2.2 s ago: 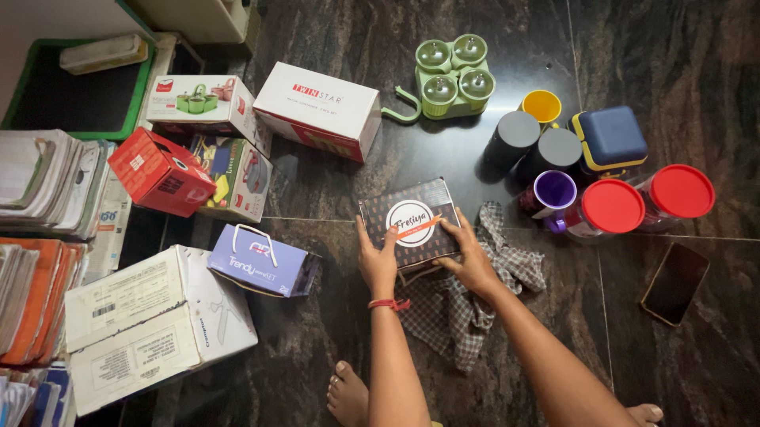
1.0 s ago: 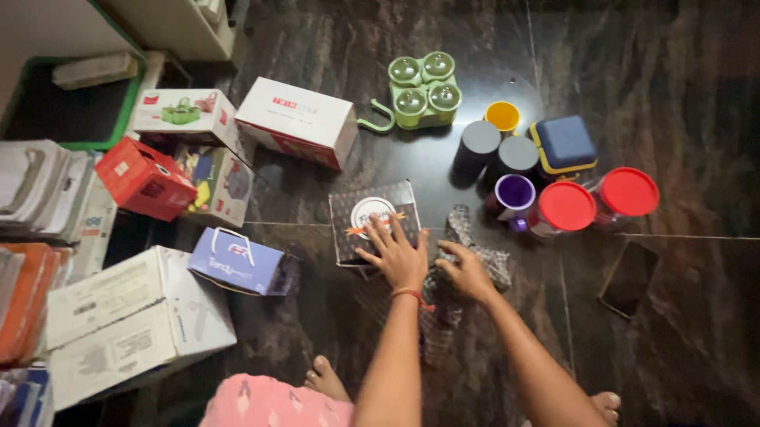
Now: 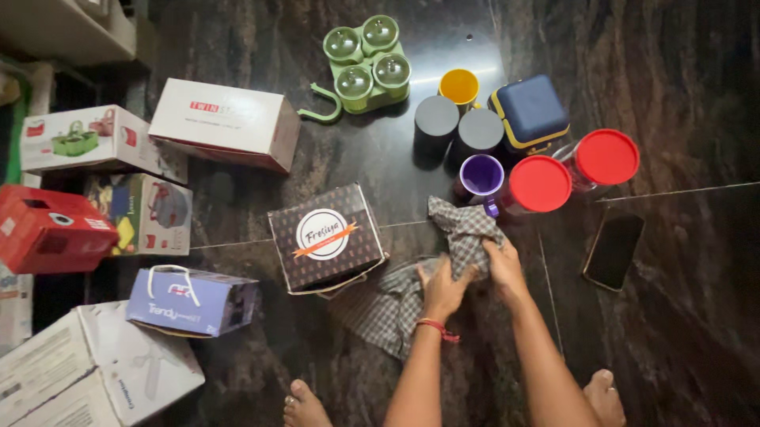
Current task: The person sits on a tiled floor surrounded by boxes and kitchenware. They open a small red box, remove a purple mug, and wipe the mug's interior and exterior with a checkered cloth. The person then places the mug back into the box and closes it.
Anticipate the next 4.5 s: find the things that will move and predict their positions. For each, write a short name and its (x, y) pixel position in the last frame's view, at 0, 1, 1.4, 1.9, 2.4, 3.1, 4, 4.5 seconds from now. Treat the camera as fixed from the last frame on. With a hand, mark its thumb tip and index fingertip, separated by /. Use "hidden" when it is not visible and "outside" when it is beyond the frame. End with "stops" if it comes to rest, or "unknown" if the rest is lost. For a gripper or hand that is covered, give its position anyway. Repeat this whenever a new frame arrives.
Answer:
dark patterned Fresiya box: (328, 240) (328, 240) (328, 240) (328, 240) (328, 240) (328, 240) (332, 243) (328, 218)
checkered cloth: (422, 275) (423, 288) (425, 288) (430, 290) (424, 292) (444, 290) (422, 293) (422, 293)
left hand: (475, 269)/(449, 254) (474, 246)/(461, 238) (466, 244)/(460, 232) (463, 237)/(462, 227) (437, 239)/(426, 235) (422, 263)/(408, 267) (377, 269)/(339, 289) (373, 262)/(341, 264)
right hand: (486, 242)/(481, 231) (470, 252)/(482, 232) (464, 251)/(470, 227) (492, 218)/(507, 206) (471, 225)/(491, 215) (430, 242)/(439, 228) (398, 241)/(389, 243) (372, 234)/(384, 214)

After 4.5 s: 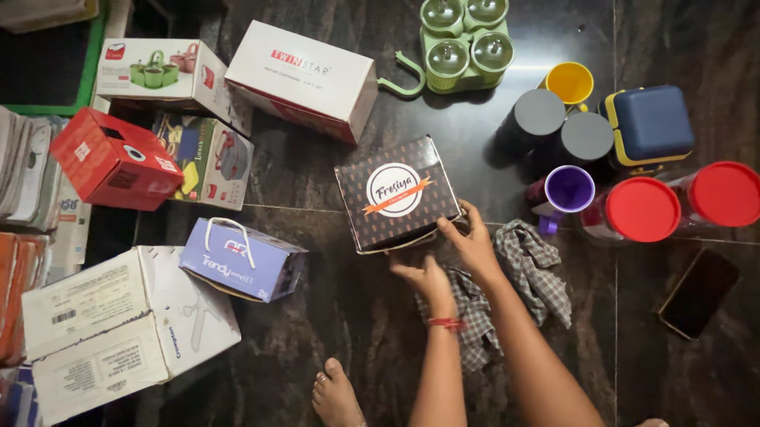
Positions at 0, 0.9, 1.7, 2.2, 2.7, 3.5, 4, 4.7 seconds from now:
dark patterned Fresiya box: (399, 196) (385, 154) (373, 142) stops
checkered cloth: (499, 294) (499, 294) (499, 294) (499, 294) (499, 294) (499, 294) (499, 294) (514, 295)
small red gift box: (115, 160) (115, 160) (115, 160) (121, 161) (128, 135) (434, 210) (462, 237) (477, 223)
left hand: (429, 248)/(394, 244) (406, 227)/(380, 220) (353, 229)/(341, 220) (160, 196)/(153, 207) (111, 169)/(106, 165) (385, 261)/(385, 230) (472, 270)/(432, 240) (484, 250)/(439, 216)
right hand: (441, 221)/(453, 201) (404, 184)/(445, 155) (377, 184)/(409, 152) (269, 224)/(276, 201) (184, 160)/(174, 127) (461, 284)/(476, 243) (487, 308)/(484, 273) (543, 288)/(551, 262)

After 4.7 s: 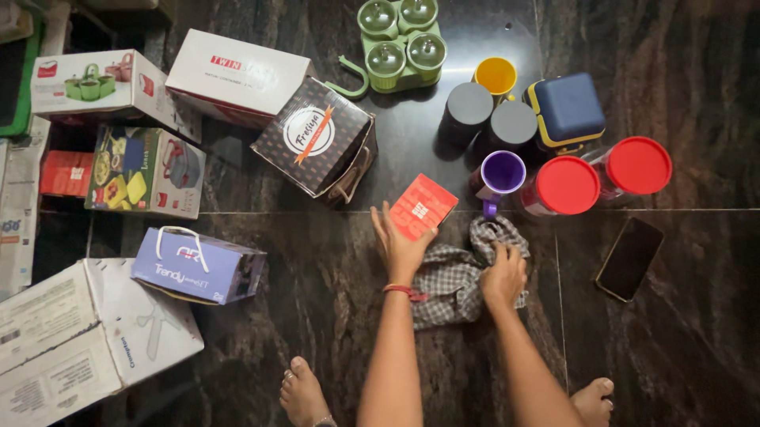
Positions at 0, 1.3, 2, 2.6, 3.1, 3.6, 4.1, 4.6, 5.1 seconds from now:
checkered cloth: (463, 276) (467, 296) stops
small red gift box: (423, 210) (434, 233) (435, 234) (436, 235) (440, 231) (444, 231) (439, 230) stops
left hand: (429, 234)/(385, 204) (436, 265)/(390, 213) (440, 260)/(393, 212) (435, 266)/(395, 211) (430, 262)/(398, 213) (408, 223)/(404, 221) (406, 215)/(395, 213) (405, 215)/(403, 211) (413, 215)/(398, 203)
right hand: (489, 268)/(494, 243) (463, 249)/(472, 236) (458, 241)/(457, 247) (471, 236)/(464, 239) (470, 229)/(462, 224) (449, 250)/(470, 215) (450, 249)/(470, 218) (456, 245)/(474, 218) (456, 244)/(469, 220)

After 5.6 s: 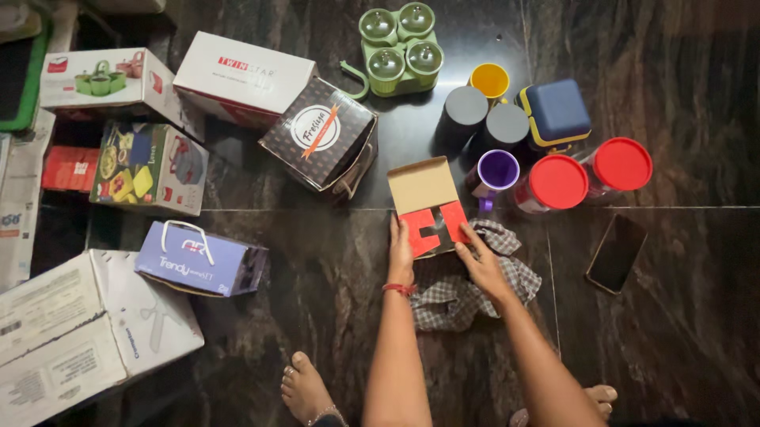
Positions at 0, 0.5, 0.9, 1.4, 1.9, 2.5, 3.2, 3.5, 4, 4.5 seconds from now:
left hand: (402, 220)/(395, 212) (406, 226)/(392, 216) (399, 224)/(392, 215) (388, 222)/(396, 212) (397, 223)/(397, 215) (397, 222)/(399, 213) (381, 222)/(399, 213) (380, 219)/(400, 211) (382, 217)/(403, 212) (393, 215)/(399, 212)
right hand: (460, 245)/(465, 225) (469, 264)/(493, 233) (472, 237)/(475, 222) (479, 221)/(462, 211) (470, 218)/(460, 213) (453, 218)/(457, 201) (479, 207)/(453, 203) (483, 209)/(455, 204) (490, 207)/(454, 206) (474, 204)/(457, 207)

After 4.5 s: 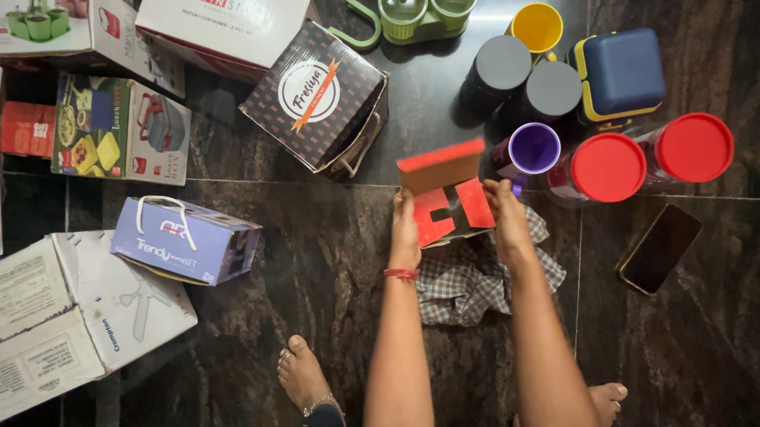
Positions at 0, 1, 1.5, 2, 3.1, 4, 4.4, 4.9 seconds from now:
small red gift box: (449, 204) (444, 198) (457, 201) (445, 204) (449, 200) (446, 199) (451, 193) (441, 191)
left hand: (405, 191)/(413, 184) (454, 210)/(405, 177) (452, 220)/(414, 175) (383, 221)/(360, 204) (412, 211)/(402, 200) (422, 200)/(403, 176) (450, 185)/(422, 162) (487, 194)/(470, 170)
right hand: (507, 183)/(484, 182) (476, 213)/(486, 192) (509, 203)/(509, 197) (500, 204)/(509, 196) (499, 203)/(513, 191) (473, 207)/(492, 183) (510, 190)/(516, 177) (514, 185)/(531, 175)

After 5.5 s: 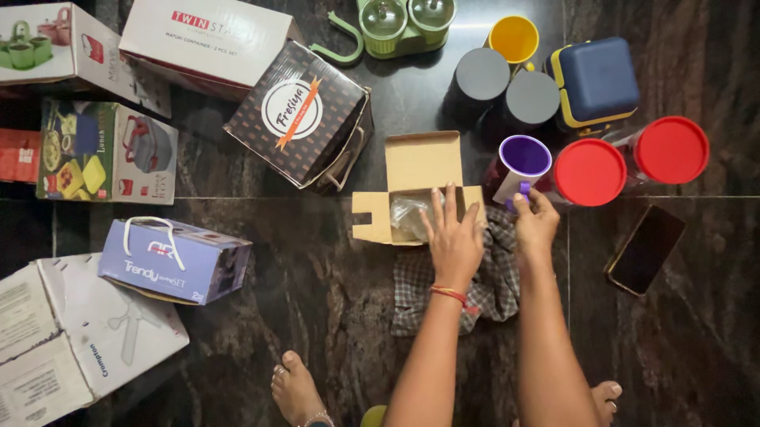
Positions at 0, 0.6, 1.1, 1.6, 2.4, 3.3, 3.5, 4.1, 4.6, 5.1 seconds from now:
checkered cloth: (477, 276) (477, 276) (477, 276) (468, 270) (462, 240) (461, 249) (449, 271) (446, 241) (470, 257) (453, 281)
small red gift box: (422, 208) (420, 205) (403, 211) stops
purple mug: (520, 164) (525, 155) (467, 191) (421, 195) (427, 208) (428, 213) (415, 211) (410, 183) (442, 226) (436, 206)
left hand: (481, 223)/(476, 204) (474, 214)/(474, 199) (494, 235)/(429, 156) (453, 219)/(404, 171) (453, 236)/(405, 181) (440, 244)/(425, 196) (438, 231)/(400, 190) (447, 200)/(388, 172) (493, 255)/(408, 204) (471, 223)/(415, 190)
right hand: (518, 196)/(521, 188) (534, 199)/(536, 184) (513, 231)/(504, 211) (471, 255)/(485, 219) (463, 229)/(465, 211) (465, 240)/(472, 190) (469, 245)/(472, 214) (458, 254)/(465, 209) (486, 266)/(484, 233) (450, 290)/(471, 250)

